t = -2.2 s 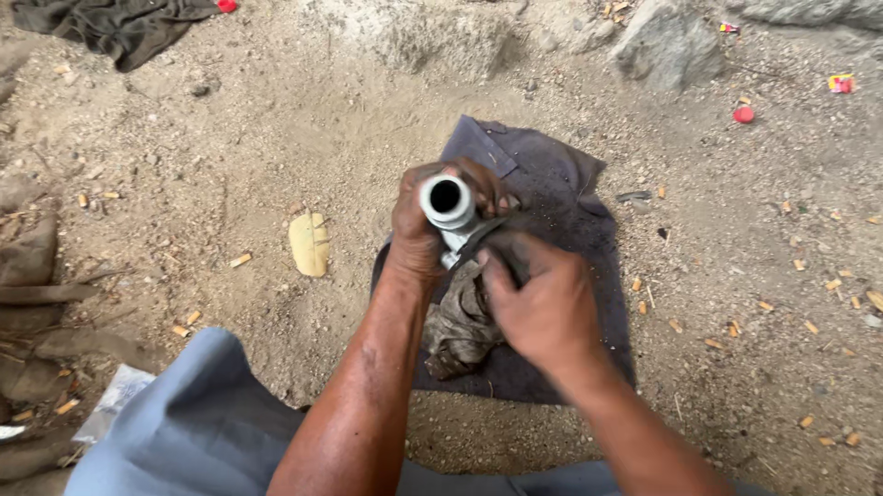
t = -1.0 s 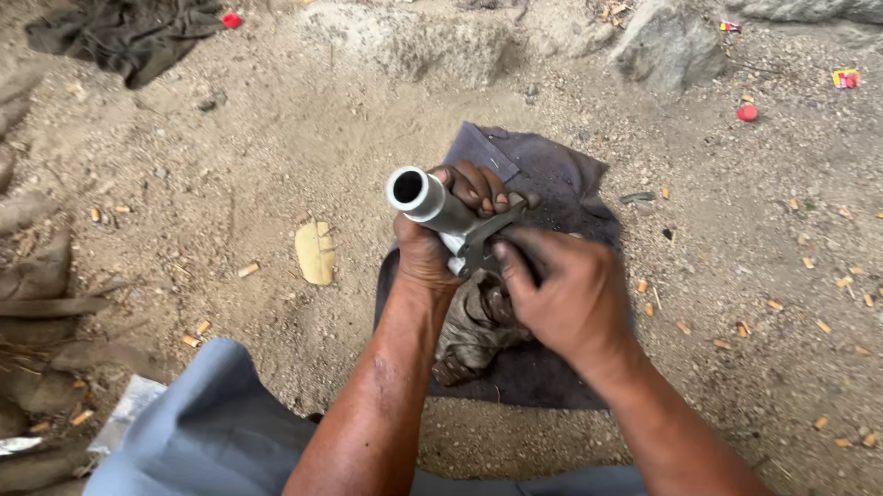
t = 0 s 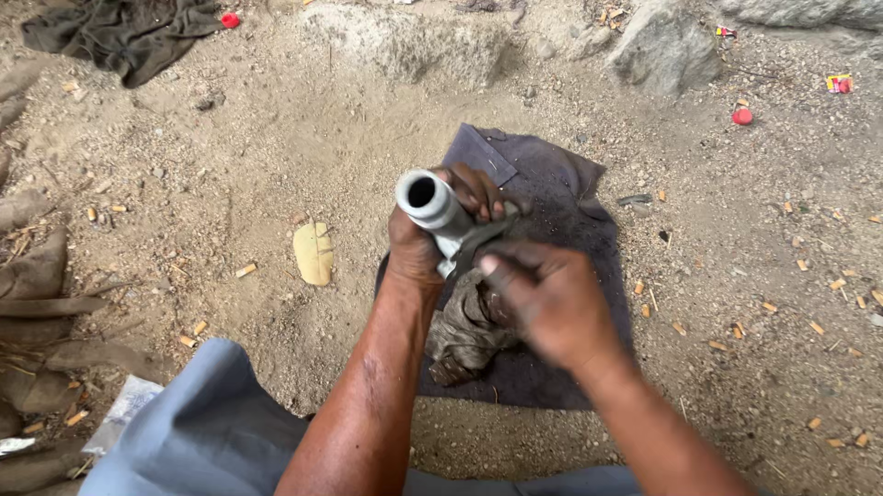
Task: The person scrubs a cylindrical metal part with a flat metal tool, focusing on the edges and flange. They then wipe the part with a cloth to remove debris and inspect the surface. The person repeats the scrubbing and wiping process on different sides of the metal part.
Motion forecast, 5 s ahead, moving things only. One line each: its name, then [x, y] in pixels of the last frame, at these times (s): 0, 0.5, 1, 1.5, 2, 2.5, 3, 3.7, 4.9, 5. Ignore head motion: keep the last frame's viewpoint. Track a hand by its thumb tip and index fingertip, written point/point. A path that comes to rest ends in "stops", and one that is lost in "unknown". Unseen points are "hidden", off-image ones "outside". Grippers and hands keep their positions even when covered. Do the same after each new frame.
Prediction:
silver metal pipe with flange: [450, 225] [466, 224] [449, 199] [493, 203] [475, 204] [435, 186] [502, 198] [488, 191] [517, 204] [506, 202]
small dark flat scrubbing tool: [505, 262] [505, 257] [528, 244] [516, 256] [512, 262] [566, 255] [520, 259] [511, 265] [531, 262] [532, 266]
left hand: [420, 184]/[471, 204] [433, 176]/[483, 196] [413, 152]/[463, 167] [456, 156]/[492, 181] [448, 163]/[481, 175] [392, 153]/[440, 175] [475, 181]/[502, 192] [466, 171]/[500, 177] [495, 183]/[520, 205] [481, 184]/[515, 204]
right hand: [484, 271]/[479, 262] [492, 259]/[491, 243] [517, 246]/[514, 233] [504, 254]/[515, 250] [513, 273]/[523, 274] [570, 259]/[564, 255] [509, 262]/[514, 259] [511, 266]/[516, 269] [521, 262]/[524, 260] [523, 265]/[530, 268]

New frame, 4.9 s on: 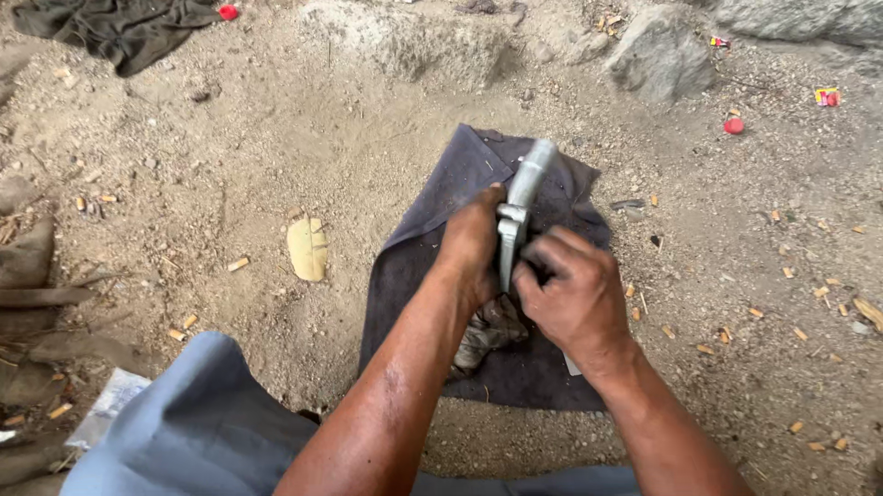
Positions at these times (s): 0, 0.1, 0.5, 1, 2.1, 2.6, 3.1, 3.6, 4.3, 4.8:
silver metal pipe with flange: [519, 207] [507, 205] [472, 187] [511, 203] [501, 199] [493, 197] [532, 206] [538, 239] [538, 229] [534, 228]
small dark flat scrubbing tool: [531, 265] [532, 269] [575, 293] [535, 265] [546, 253] [520, 257] [535, 269] [615, 234] [596, 236] [582, 239]
left hand: [497, 186]/[521, 208] [484, 186]/[516, 207] [448, 172]/[487, 171] [489, 179]/[520, 196] [467, 180]/[519, 177] [459, 173]/[510, 174] [504, 179]/[534, 206] [556, 257]/[554, 179] [531, 268]/[571, 191] [522, 271]/[558, 203]
right hand: [521, 265]/[524, 263] [523, 268]/[530, 270] [567, 309]/[561, 307] [522, 261]/[527, 259] [524, 248]/[527, 244] [520, 260]/[529, 254] [549, 253]/[550, 247] [586, 222]/[602, 214] [582, 234]/[593, 215] [557, 249]/[562, 234]

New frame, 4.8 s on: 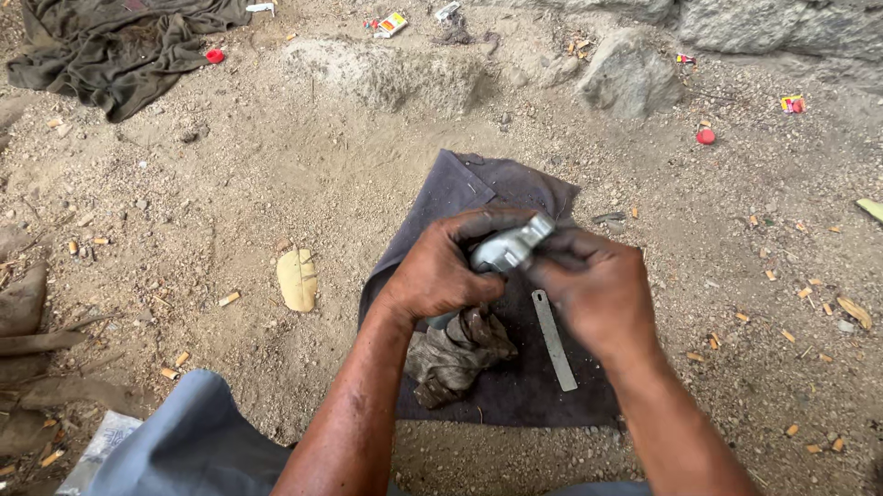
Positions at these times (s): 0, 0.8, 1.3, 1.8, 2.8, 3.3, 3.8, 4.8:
silver metal pipe with flange: [505, 249] [483, 242] [505, 256] [501, 266] [494, 265] [485, 267] [458, 247] [490, 267]
small dark flat scrubbing tool: [552, 258] [551, 250] [547, 269] [537, 284] [526, 285] [522, 284] [527, 258] [539, 276]
left hand: [496, 291]/[526, 225] [488, 279]/[506, 205] [494, 295]/[525, 229] [476, 308]/[512, 248] [479, 307]/[513, 245] [469, 304]/[500, 245] [462, 281]/[487, 214] [475, 306]/[513, 244]
right hand: [528, 269]/[533, 254] [546, 258]/[537, 241] [533, 269]/[519, 252] [521, 288]/[509, 279] [514, 296]/[502, 288] [500, 294]/[489, 289] [527, 266]/[529, 252] [525, 296]/[504, 269]

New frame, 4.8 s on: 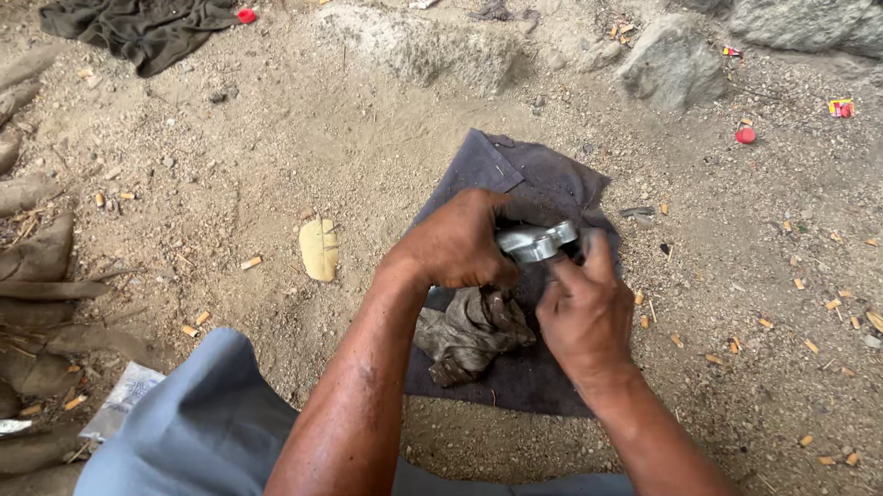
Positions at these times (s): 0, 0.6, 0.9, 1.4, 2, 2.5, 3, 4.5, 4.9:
silver metal pipe with flange: [526, 244] [477, 200] [493, 203] [461, 210] [458, 207] [460, 205] [460, 221] [455, 268] [427, 219]
small dark flat scrubbing tool: [573, 258] hidden hidden hidden hidden hidden hidden hidden [562, 310]
dirty gray-brown rag: [472, 335] [457, 329] [469, 329] [472, 344] [475, 327] [470, 326] [487, 317] [528, 301] [473, 324]
left hand: [507, 283]/[551, 221] [480, 231]/[499, 141] [487, 243]/[517, 164] [475, 219]/[485, 160] [468, 212]/[476, 158] [469, 182]/[469, 165] [482, 190]/[463, 178] [504, 236]/[504, 240] [466, 199]/[458, 198]
right hand: [555, 278]/[536, 248] [484, 344]/[494, 301] [530, 305]/[525, 293] [538, 290]/[544, 275] [520, 289]/[516, 284] [474, 290]/[509, 272] [529, 252]/[533, 255] [524, 286]/[508, 251] [462, 388]/[447, 357]

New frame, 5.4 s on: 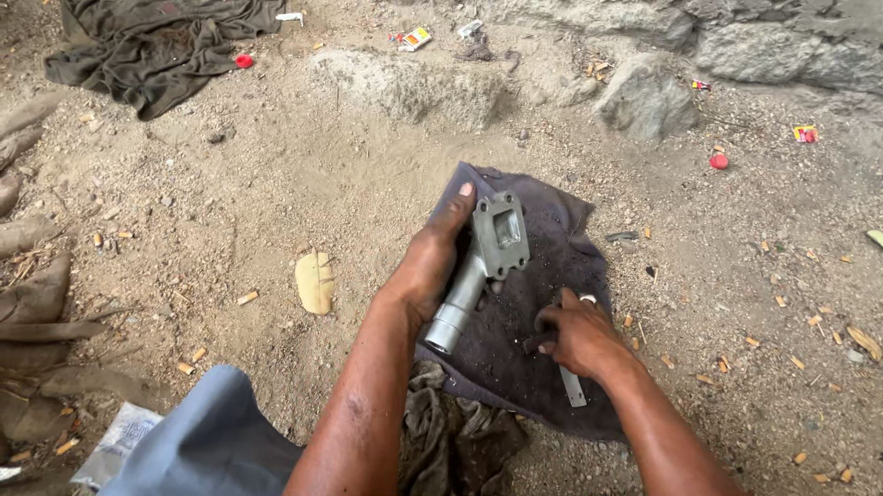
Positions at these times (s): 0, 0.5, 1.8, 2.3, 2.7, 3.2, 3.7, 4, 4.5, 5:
silver metal pipe with flange: [481, 265] [504, 291] [513, 294] [508, 300] [511, 298] [505, 298] [499, 303] [509, 296] [504, 294] [492, 288]
small dark flat scrubbing tool: [542, 338] [564, 269] [563, 271] [555, 284] [560, 279] [556, 280] [555, 282] [566, 274] [559, 277] [572, 270]
left hand: [461, 191]/[497, 221] [520, 221]/[528, 262] [538, 228]/[526, 284] [545, 236]/[536, 258] [547, 239]/[533, 263] [544, 239]/[526, 279] [543, 252]/[528, 275] [533, 241]/[532, 266] [540, 242]/[539, 247] [525, 244]/[516, 257]
right hand: [545, 354]/[544, 330] [554, 280]/[553, 261] [553, 264]/[563, 253] [547, 300]/[552, 284] [552, 282]/[552, 265] [544, 291]/[541, 279] [540, 291]/[534, 284] [548, 284]/[546, 277] [557, 281]/[539, 272] [590, 270]/[566, 255]

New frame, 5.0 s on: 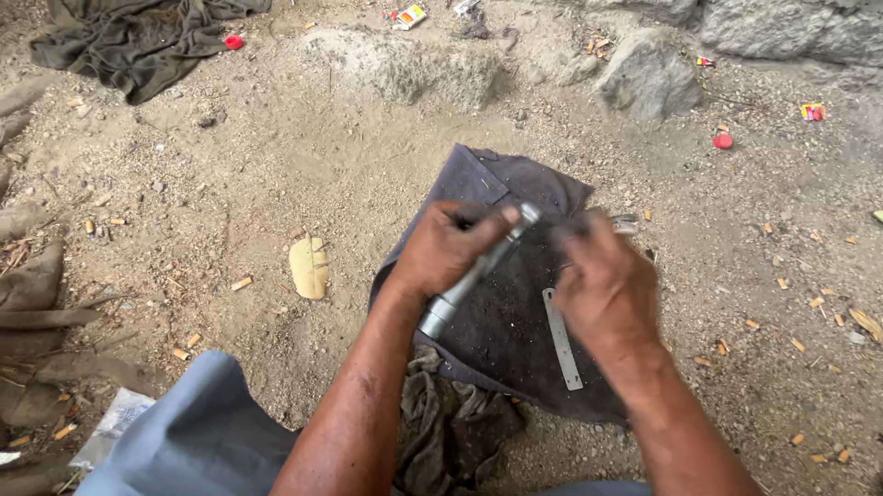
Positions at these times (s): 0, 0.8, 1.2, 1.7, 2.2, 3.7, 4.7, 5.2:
silver metal pipe with flange: [480, 269] [472, 259] [466, 263] [468, 267] [474, 235] [386, 208] [419, 208] [417, 217]
small dark flat scrubbing tool: [560, 248] [555, 238] [547, 240] [537, 259] [521, 240] [485, 276] [506, 285] [500, 288]
left hand: [513, 223]/[504, 237] [498, 208]/[505, 222] [498, 216]/[496, 226] [504, 222]/[494, 240] [467, 187]/[490, 195] [310, 205]/[362, 179] [361, 191]/[415, 182] [349, 193]/[405, 182]
right hand: [580, 249]/[555, 234] [565, 236]/[553, 235] [554, 247]/[537, 235] [543, 263]/[524, 258] [517, 254]/[519, 249] [486, 287]/[489, 272] [489, 287]/[490, 294] [485, 287]/[493, 279]

